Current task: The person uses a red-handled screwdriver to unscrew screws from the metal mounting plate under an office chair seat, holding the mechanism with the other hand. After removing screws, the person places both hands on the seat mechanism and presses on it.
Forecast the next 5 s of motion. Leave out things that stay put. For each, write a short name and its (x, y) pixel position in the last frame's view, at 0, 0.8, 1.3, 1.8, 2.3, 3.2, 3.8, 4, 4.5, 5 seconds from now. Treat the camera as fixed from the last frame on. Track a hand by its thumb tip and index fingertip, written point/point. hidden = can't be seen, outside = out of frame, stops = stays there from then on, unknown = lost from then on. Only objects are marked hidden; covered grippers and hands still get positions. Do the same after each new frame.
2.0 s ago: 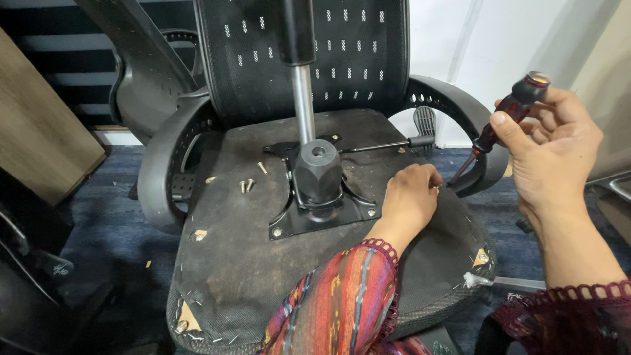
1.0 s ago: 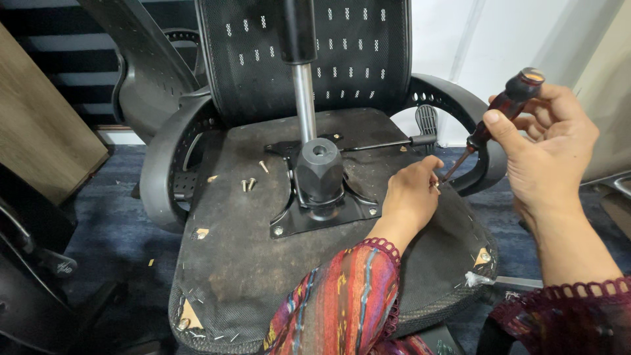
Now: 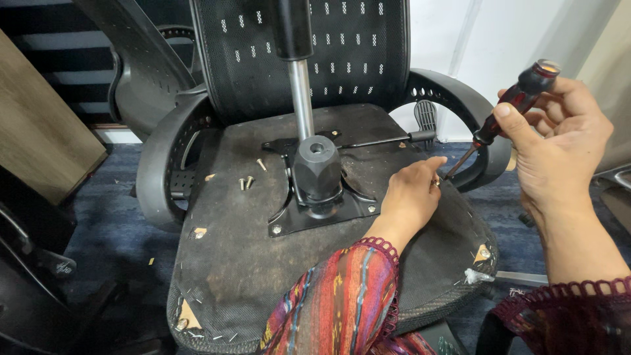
red and black screwdriver: (498, 118) (480, 121) (473, 119) (465, 110) (471, 107) (451, 114) (448, 111) (444, 113) (460, 110) (472, 114)
left hand: (433, 182)/(441, 159) (442, 188)/(440, 152) (445, 187)/(436, 177) (442, 185)/(434, 180) (444, 185)/(435, 183) (443, 189)/(433, 185) stops
right hand: (496, 107)/(527, 83) (476, 111)/(500, 87) (460, 111)/(503, 65) (478, 98)/(497, 58) (457, 88)/(495, 56) (456, 84)/(464, 57) (451, 91)/(454, 62) (437, 95)/(442, 60) (455, 92)/(467, 54) (457, 103)/(488, 59)

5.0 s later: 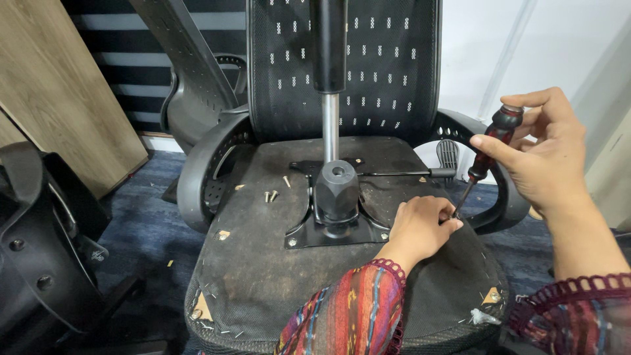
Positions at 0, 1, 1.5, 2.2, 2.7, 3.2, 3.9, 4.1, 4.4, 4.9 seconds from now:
red and black screwdriver: (488, 153) (474, 146) (483, 148) stops
right hand: (475, 142)/(506, 105) (484, 130)/(494, 105) (474, 122)/(505, 104) (474, 127)/(506, 103) (497, 113)/(515, 105) (510, 112)/(503, 109) (495, 116)/(499, 102) (485, 117)/(499, 108) (515, 111)/(499, 99) (492, 112)/(513, 100)

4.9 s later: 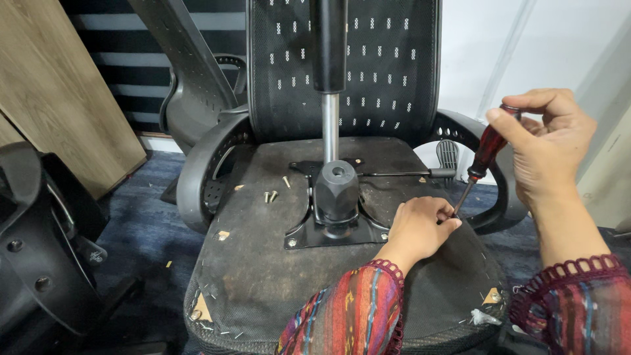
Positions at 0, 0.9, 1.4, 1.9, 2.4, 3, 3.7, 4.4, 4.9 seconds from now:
right hand: (492, 113)/(513, 101) (500, 118)/(501, 109) (505, 115)/(499, 105) (484, 116)/(499, 106) (482, 121)/(499, 113) (478, 122)/(493, 110) (476, 126)/(498, 110) (482, 118)/(505, 112) (494, 121)/(500, 113)

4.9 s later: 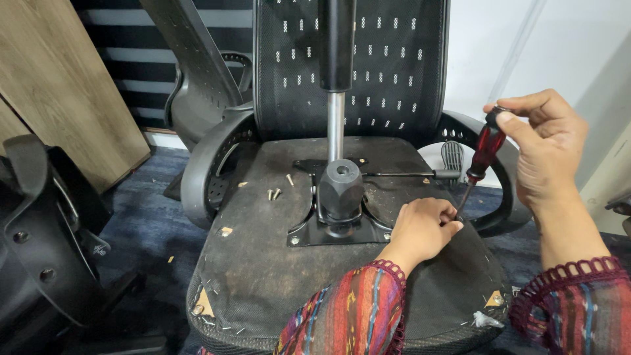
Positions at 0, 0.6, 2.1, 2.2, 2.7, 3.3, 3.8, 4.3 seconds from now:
right hand: (503, 121)/(510, 114) (508, 118)/(504, 110) (476, 119)/(490, 103) (476, 125)/(497, 114) (487, 117)/(489, 103) (495, 117)/(493, 107) (501, 115)/(499, 108) (478, 116)/(502, 116)

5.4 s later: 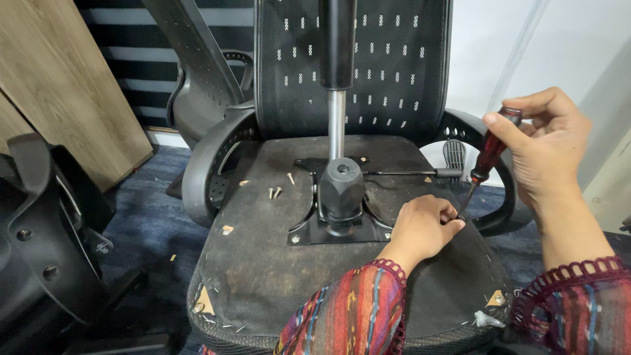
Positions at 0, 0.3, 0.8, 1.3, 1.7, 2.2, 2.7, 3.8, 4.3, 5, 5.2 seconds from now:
red and black screwdriver: (490, 152) (489, 151) (488, 155) (485, 154) (479, 151) (486, 151) (489, 152) (490, 154) (488, 154) (488, 155) (476, 151)
right hand: (490, 116)/(509, 105) (511, 115)/(515, 106) (480, 116)/(507, 113) (480, 118)/(498, 113) (496, 124)/(492, 109) (501, 120)/(501, 106) (490, 115)/(508, 105) (485, 117)/(511, 114) (480, 115)/(503, 109) (482, 115)/(503, 113) (497, 124)/(489, 109)

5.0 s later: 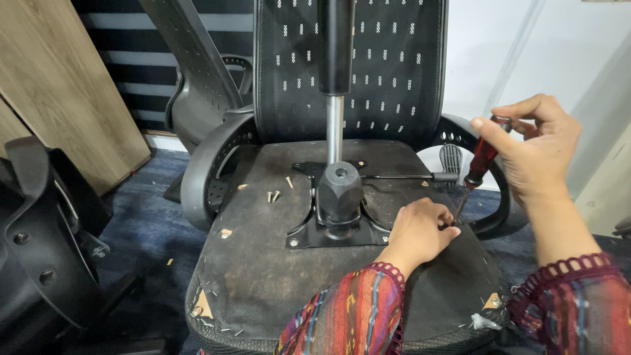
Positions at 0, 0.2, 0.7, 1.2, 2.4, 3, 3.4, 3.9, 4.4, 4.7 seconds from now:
red and black screwdriver: (483, 159) (472, 155) (471, 156) (474, 159) (480, 157) (487, 157) (469, 154) (470, 156) (485, 160) (475, 155)
right hand: (477, 120)/(498, 118) (492, 129)/(484, 114) (479, 132)/(483, 110) (464, 126)/(485, 115) (473, 125)/(492, 112) (481, 117)/(508, 116) (485, 127)/(481, 114) (483, 129)/(480, 115) (474, 122)/(500, 119) (488, 127)/(487, 112)

